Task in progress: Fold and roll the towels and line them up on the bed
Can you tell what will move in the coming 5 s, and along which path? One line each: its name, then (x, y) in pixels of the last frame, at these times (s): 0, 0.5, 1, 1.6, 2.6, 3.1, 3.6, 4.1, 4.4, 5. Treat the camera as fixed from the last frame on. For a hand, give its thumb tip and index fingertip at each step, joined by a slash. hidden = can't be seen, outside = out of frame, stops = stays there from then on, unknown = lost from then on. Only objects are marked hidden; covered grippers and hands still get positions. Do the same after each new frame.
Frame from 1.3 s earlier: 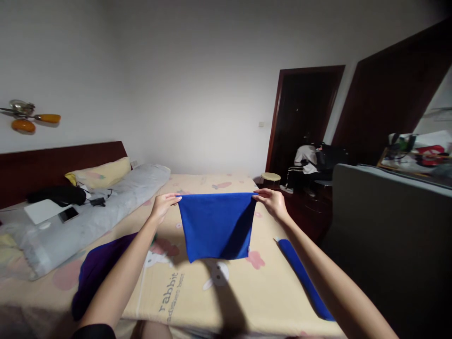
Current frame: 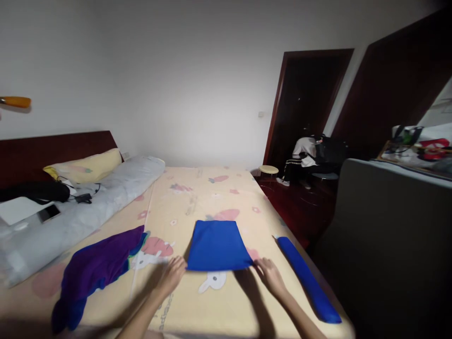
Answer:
blue towel: (218, 246) (220, 278) (219, 273) (219, 273) (219, 273) (219, 273) (219, 273) (218, 272) (218, 268) (219, 268)
left hand: (183, 268)/(187, 273) (178, 328)/(188, 327) (215, 307)/(220, 287) (214, 294)/(218, 277) (198, 243)/(196, 234) unknown
right hand: (257, 264)/(254, 268) (270, 326)/(260, 320) (222, 311)/(219, 291) (220, 295)/(217, 278) (235, 245)/(240, 236) unknown

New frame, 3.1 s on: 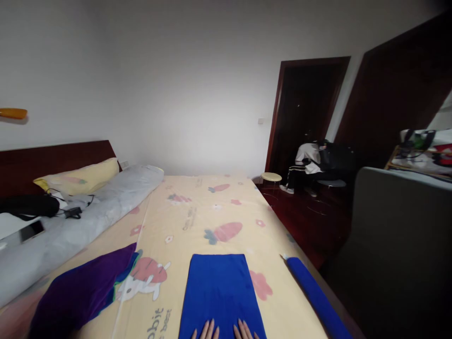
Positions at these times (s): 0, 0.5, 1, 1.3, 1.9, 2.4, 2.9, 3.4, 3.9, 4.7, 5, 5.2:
blue towel: (221, 296) (221, 296) (220, 299) (220, 294) (221, 294) (221, 296) (221, 297) (222, 302) stops

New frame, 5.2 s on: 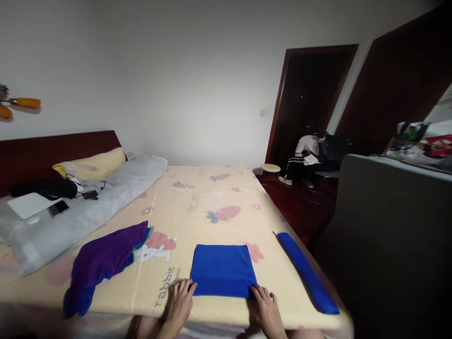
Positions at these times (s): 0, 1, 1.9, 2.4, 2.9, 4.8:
blue towel: (222, 270) (222, 278) (220, 280) (218, 283) (217, 282) (224, 288)
left hand: (185, 297)/(196, 284) (199, 298)/(211, 284) (191, 304)/(204, 287) (186, 282)/(190, 277) (206, 296)/(212, 276) (228, 305)/(227, 295)
right hand: (259, 303)/(250, 288) (240, 298)/(229, 284) (256, 301)/(242, 280) (249, 280)/(247, 270) (228, 296)/(221, 278) (220, 278)/(219, 260)

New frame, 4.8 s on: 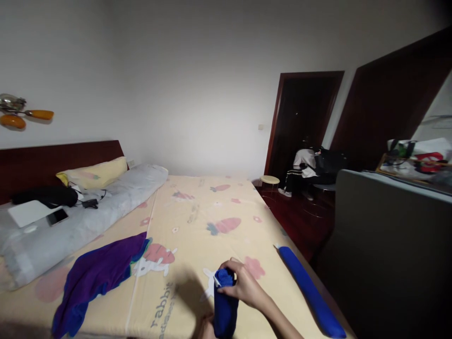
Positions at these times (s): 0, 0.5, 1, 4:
blue towel: (225, 306) (224, 305) (253, 270) hidden
purple towel: (101, 268) (101, 268) (101, 268) (129, 245)
right hand: (221, 293)/(220, 273) (218, 298)/(218, 276) (256, 246)/(250, 232) unknown

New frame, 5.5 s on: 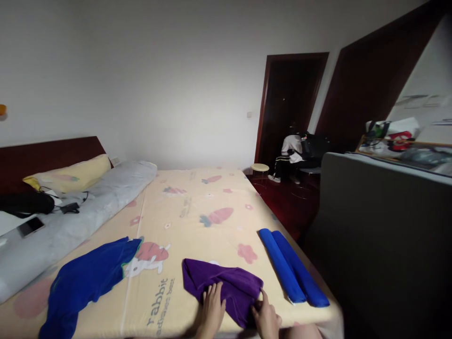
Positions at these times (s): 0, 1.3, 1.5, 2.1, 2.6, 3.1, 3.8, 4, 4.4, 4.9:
purple towel: (226, 285) (223, 285) (219, 281) (208, 281) (211, 280) (210, 282) (211, 279) (209, 276) (209, 273) (210, 268)
left hand: (222, 303)/(225, 288) (196, 272)/(197, 275) (178, 265)/(178, 266) unknown
right hand: (255, 304)/(258, 289) (251, 286)/(250, 284) (262, 274)/(261, 272) (287, 289)/(286, 287) (269, 282)/(270, 271) (252, 258)/(252, 254) (251, 248)/(249, 247) (258, 246)/(255, 242) (262, 235)/(258, 235) (258, 238)/(254, 228)

